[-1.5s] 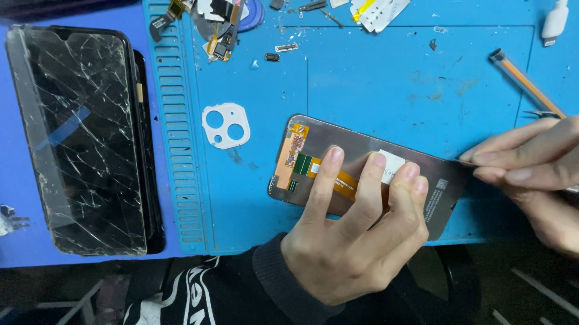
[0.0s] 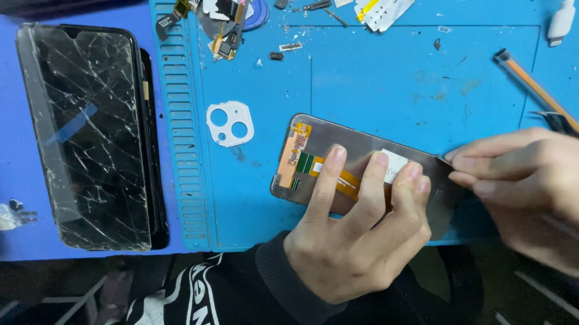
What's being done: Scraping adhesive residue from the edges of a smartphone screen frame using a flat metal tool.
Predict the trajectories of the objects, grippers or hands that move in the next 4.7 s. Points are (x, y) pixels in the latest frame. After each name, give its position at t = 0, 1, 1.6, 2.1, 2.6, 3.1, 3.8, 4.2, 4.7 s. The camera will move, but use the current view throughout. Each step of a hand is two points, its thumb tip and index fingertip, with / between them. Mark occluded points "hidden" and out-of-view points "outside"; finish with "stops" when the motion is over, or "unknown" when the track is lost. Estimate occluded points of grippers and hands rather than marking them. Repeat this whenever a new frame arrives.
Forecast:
smartphone screen panel with orange flex cable: (371, 177) (376, 200) (390, 199) (388, 200) (407, 206) (396, 198) (397, 202) (376, 211) (380, 182)
flat metal scraper tool: (520, 200) hidden (485, 149) (483, 140) (499, 116) (483, 156) (556, 111) (571, 155) (556, 146)
left hand: (405, 195)/(404, 191) (385, 246)/(388, 146) (392, 253)/(411, 170) (388, 253)/(408, 168) (397, 254)/(421, 172) (404, 255)/(415, 166) (405, 254)/(406, 161) (385, 275)/(396, 173) (395, 230)/(412, 196)
right hand: (468, 175)/(475, 185) outside/(551, 154) (453, 184)/(462, 178) (459, 174)/(471, 170) (472, 144)/(483, 125) (467, 184)/(462, 172) (529, 127)/(534, 120) outside/(556, 95) (509, 145)/(520, 141)

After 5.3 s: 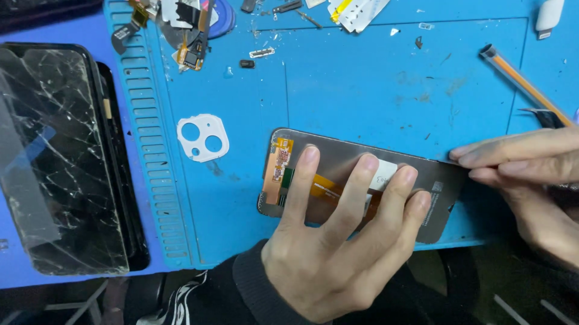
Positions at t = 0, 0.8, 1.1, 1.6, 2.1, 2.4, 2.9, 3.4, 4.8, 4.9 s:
flat metal scraper tool: (539, 179) (531, 169) (543, 172) (538, 170) (532, 168) (534, 172) (531, 172) (532, 170) (532, 168) (539, 171)
left hand: (404, 229)/(418, 196) (402, 209)/(406, 190) (405, 212)/(410, 191) (405, 214)/(416, 189) (404, 214)/(415, 191) (401, 215)/(414, 188) (404, 222)/(414, 191) (400, 224)/(415, 190) (401, 227)/(416, 192) (400, 229)/(415, 192)
right hand: (487, 162)/(487, 152) (486, 155)/(477, 163) (501, 159)/(493, 156) (491, 163)/(488, 167) (483, 157)/(478, 161) (479, 158)/(474, 166) (476, 155)/(471, 165) (473, 154)/(471, 163) (478, 155)/(476, 163) (480, 158)/(476, 170)

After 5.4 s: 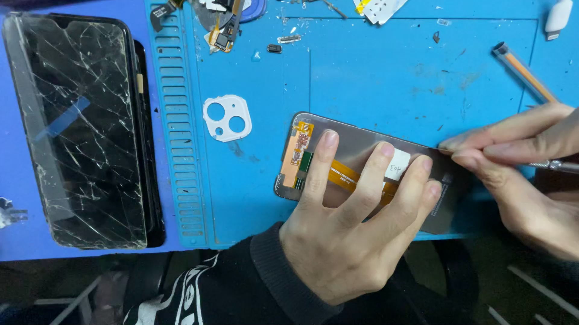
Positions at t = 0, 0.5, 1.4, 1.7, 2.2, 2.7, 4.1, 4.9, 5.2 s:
flat metal scraper tool: (529, 163) (538, 167) (529, 168) (523, 163) (523, 166) (529, 170) (518, 168) (540, 149) (545, 147)
right hand: (465, 147)/(466, 153) (474, 158)/(469, 165) (478, 160)/(480, 165) (467, 155)/(473, 166) (466, 158)/(472, 162) (467, 159)/(479, 171) (458, 157)/(469, 161) (502, 144)/(515, 165) (514, 139)/(522, 146)

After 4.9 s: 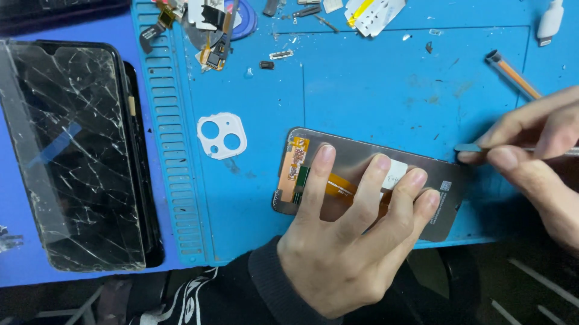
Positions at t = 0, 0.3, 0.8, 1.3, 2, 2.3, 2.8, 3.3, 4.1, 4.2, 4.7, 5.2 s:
flat metal scraper tool: (541, 151) (546, 147) (522, 156) (526, 161) (512, 159) (517, 155) (512, 162) (525, 164) (558, 156) (541, 159) (512, 162) (527, 167)
left hand: (412, 221)/(430, 192) (408, 217)/(430, 192) (417, 214)/(430, 192) (414, 212)/(422, 193) (415, 213)/(418, 195) (419, 208)/(413, 193) (415, 213)/(426, 195) (412, 213)/(419, 195) (410, 213)/(425, 191) (409, 217)/(427, 190) (407, 222)/(423, 192) (409, 221)/(424, 195)
right hand: (502, 146)/(516, 166) (514, 139)/(523, 146) (483, 151)/(485, 164) (487, 157)/(479, 166) (468, 158)/(449, 159) (471, 150)/(457, 158) (475, 156)/(453, 158) (475, 157)/(460, 161) (524, 151)/(492, 152) (510, 153)/(481, 153) (456, 150)/(451, 158) (480, 153)/(484, 167)

